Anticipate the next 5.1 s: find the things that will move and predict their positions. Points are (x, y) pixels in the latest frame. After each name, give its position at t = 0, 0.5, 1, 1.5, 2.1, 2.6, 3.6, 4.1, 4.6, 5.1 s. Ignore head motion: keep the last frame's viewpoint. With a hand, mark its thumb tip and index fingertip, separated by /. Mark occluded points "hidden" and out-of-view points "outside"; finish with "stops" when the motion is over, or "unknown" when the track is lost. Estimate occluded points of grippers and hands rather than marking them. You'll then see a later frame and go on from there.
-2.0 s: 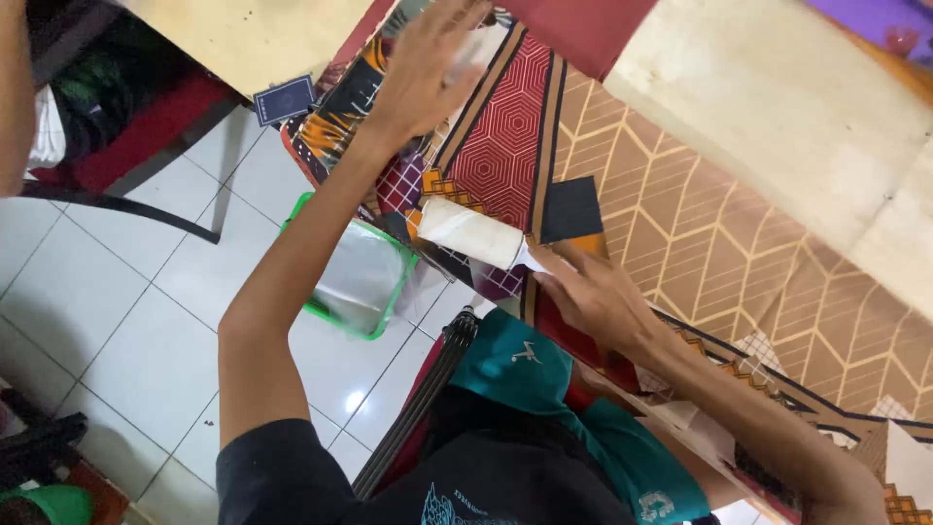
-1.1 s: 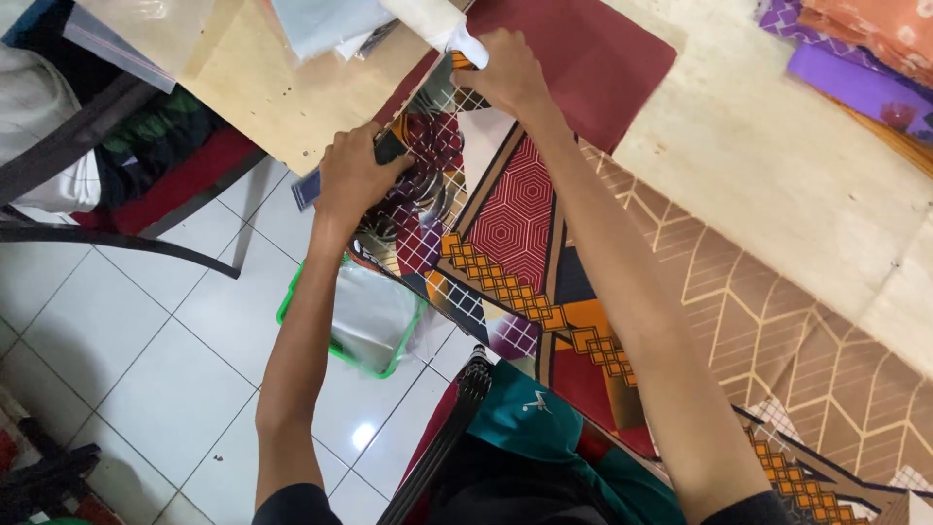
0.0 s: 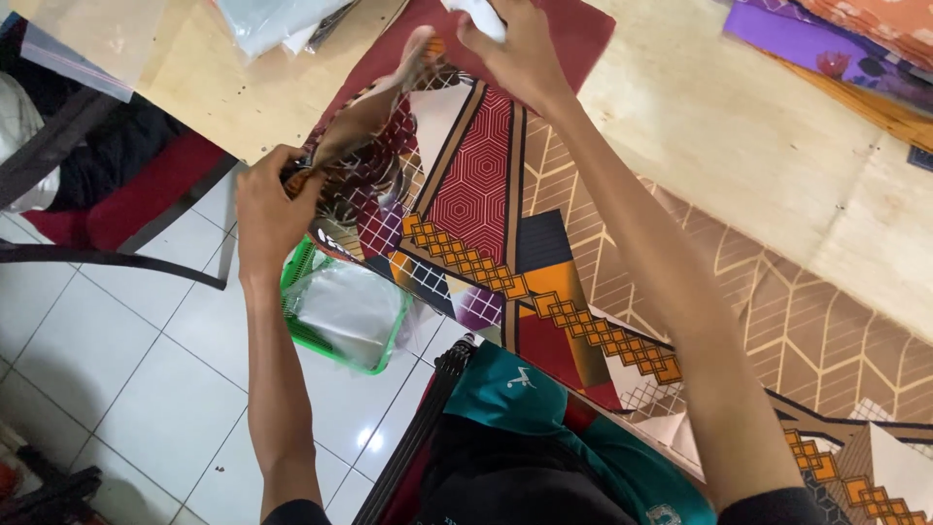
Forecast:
white lint roller: (475, 12) (573, 227) (604, 200) (527, 312) (545, 336) (639, 237) (580, 199) (678, 218) (748, 254) (622, 306)
left hand: (317, 176)/(311, 165) (501, 189)/(528, 155) (529, 196)/(548, 162) (546, 170)/(567, 130) (552, 170)/(573, 131) (561, 290)/(557, 227) (533, 177)/(552, 131) (545, 175)/(557, 127) (555, 179)/(570, 133) (629, 236)/(667, 210)
right hand: (454, 17)/(455, 3) (601, 292)/(612, 265) (635, 258)/(638, 232) (590, 346)/(576, 319) (611, 394)/(605, 374) (671, 284)/(672, 293) (581, 274)/(568, 260) (644, 272)/(639, 259) (695, 323)/(697, 300) (654, 364)/(670, 327)

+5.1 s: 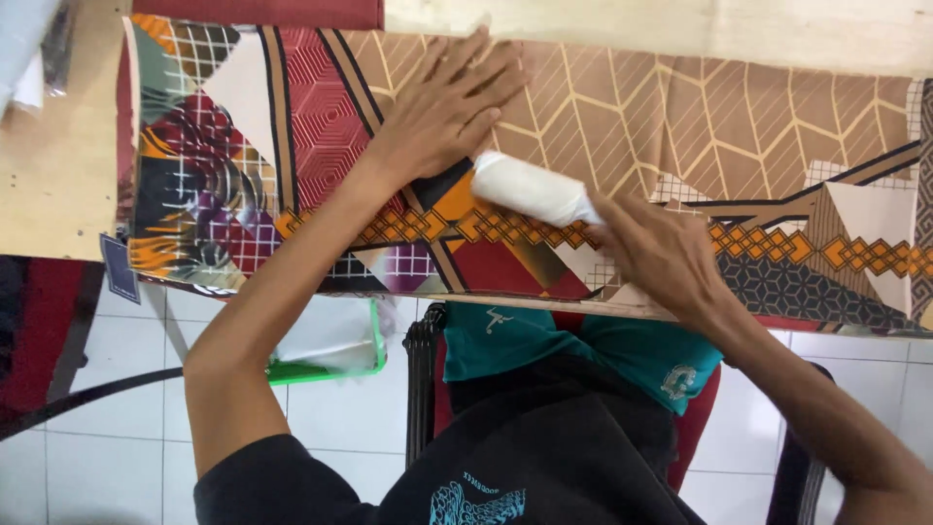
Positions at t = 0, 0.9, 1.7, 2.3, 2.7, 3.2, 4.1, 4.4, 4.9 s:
white lint roller: (538, 193) (460, 228) (496, 204) (616, 178) (571, 144) (578, 35) (596, 106) (559, 272) (593, 180)
left hand: (502, 116)/(529, 66) (513, 128)/(528, 61) (515, 127)/(530, 59) (552, 286)/(551, 228) (565, 341)/(593, 280) (555, 339)/(593, 279) (502, 113)/(527, 67) (534, 146)/(538, 64) (444, 213)/(427, 139)
right hand: (594, 233)/(592, 188) (523, 252)/(513, 223) (558, 225)/(557, 213) (682, 217)/(673, 187) (636, 155)/(626, 136) (633, 72)/(639, 50) (659, 144)/(656, 125) (644, 301)/(621, 279) (642, 229)/(648, 185)

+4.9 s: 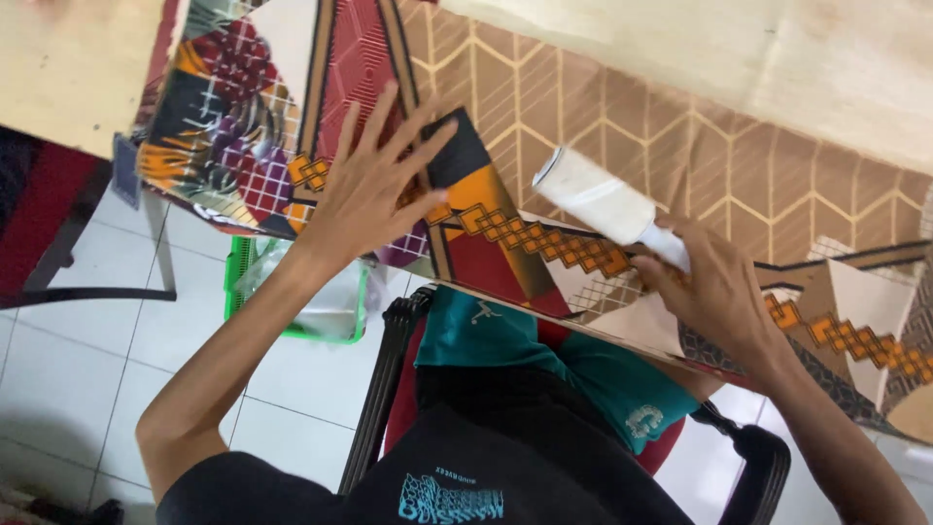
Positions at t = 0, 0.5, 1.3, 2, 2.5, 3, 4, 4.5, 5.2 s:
white lint roller: (605, 204) (568, 210) (533, 312) (588, 225) (539, 244) (586, 164) (413, 317) (395, 305) (489, 142)
left hand: (454, 196)/(456, 120) (497, 151)/(525, 108) (572, 137)/(606, 82) (571, 142)/(602, 87) (568, 141)/(600, 84) (548, 76)/(577, 14) (471, 60)/(499, 21) stops
right hand: (640, 263)/(656, 223) (623, 255)/(624, 226) (605, 345)/(590, 319) (635, 277)/(642, 239) (596, 301)/(589, 247) (635, 230)/(643, 195) (492, 325)/(471, 297) (482, 310)/(459, 283) (547, 196)/(555, 164)

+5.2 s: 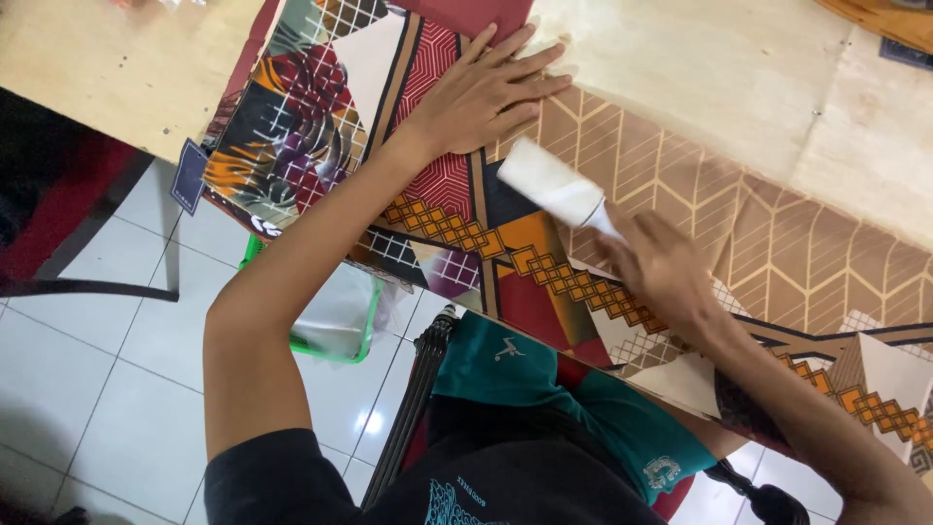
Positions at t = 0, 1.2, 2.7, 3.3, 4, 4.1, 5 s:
white lint roller: (558, 188) (630, 5) (780, 15) stops
brown geometric patterned scarf with tag: (601, 229) (597, 219) (611, 224) (667, 254) (661, 251) (661, 249) (664, 260)
left hand: (542, 112)/(572, 78) (290, 117)/(227, 94) (453, 290)/(506, 200) (592, 348)/(625, 320) (589, 332)/(598, 312) (572, 335)/(594, 314) (591, 402)/(585, 371)
right hand: (604, 244)/(606, 213) (658, 46)/(679, 6) outside (692, 109)/(660, 127) (662, 127)/(647, 113) (660, 123)/(641, 119) (662, 138)/(629, 119)

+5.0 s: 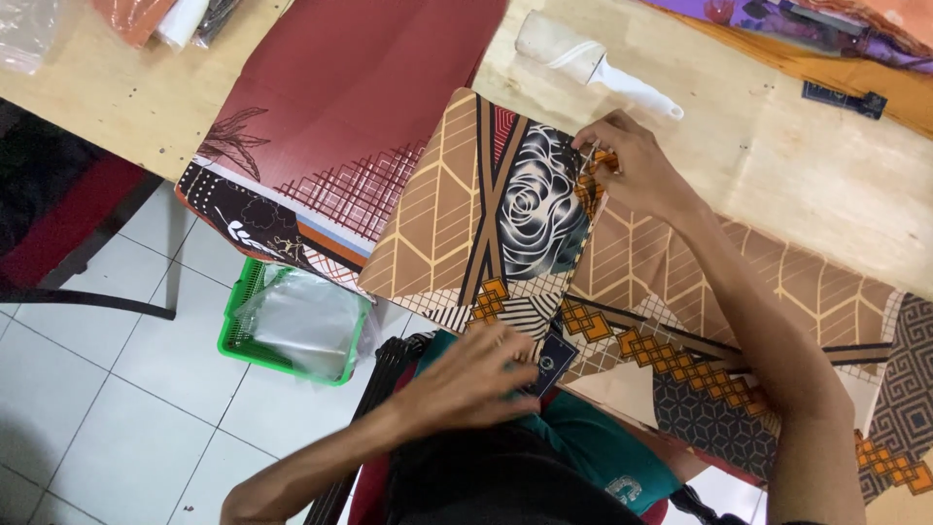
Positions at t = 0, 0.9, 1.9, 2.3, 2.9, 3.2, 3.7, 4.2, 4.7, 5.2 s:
white lint roller: (585, 60) (499, 52) (439, 107) (392, 182) (423, 280) (563, 196) (588, 129) (631, 126) (610, 146) (571, 233)
left hand: (533, 411)/(529, 381) (460, 293)/(457, 239) (447, 297)/(467, 255) (460, 110)/(498, 93) (485, 166)/(514, 129) (503, 223)/(519, 162) (518, 284)/(537, 222) (527, 175)/(544, 119) (530, 180)/(549, 121) (537, 408)/(589, 343)
right hand: (606, 169)/(575, 152) (582, 126)/(588, 99) (532, 159)/(534, 141) (508, 229)/(503, 201) (512, 339)/(502, 306) (622, 279)/(620, 245) (615, 246)/(620, 210) (618, 242)/(606, 223) (602, 251)/(599, 234) (615, 310)/(628, 298)

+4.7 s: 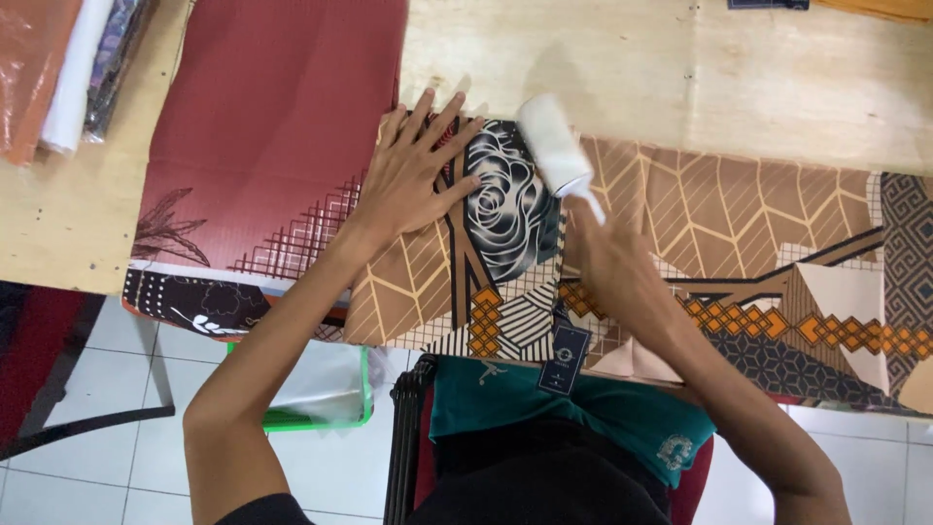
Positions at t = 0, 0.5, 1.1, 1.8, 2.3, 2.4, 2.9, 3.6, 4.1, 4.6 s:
white lint roller: (558, 152) (554, 239) (528, 216) (418, 209) (414, 327) (466, 256) (569, 214) (561, 253) (538, 267) (524, 401)
left hand: (483, 179)/(482, 113) (563, 412)/(594, 329) (558, 418)/(587, 340) (428, 118)/(482, 123) (476, 195)/(500, 159) (475, 198)/(497, 156) (527, 391)/(541, 327) (581, 379)/(576, 367) (511, 199)/(537, 173) (558, 248)/(575, 182)
right hand: (578, 229)/(569, 212) (608, 283)/(616, 266) (589, 234)/(589, 216) (486, 228)/(470, 205) (496, 328)/(475, 313) (540, 275)/(523, 249) (608, 276)/(607, 244) (593, 343)/(602, 299) (597, 302)/(594, 269) (594, 421)/(585, 396)

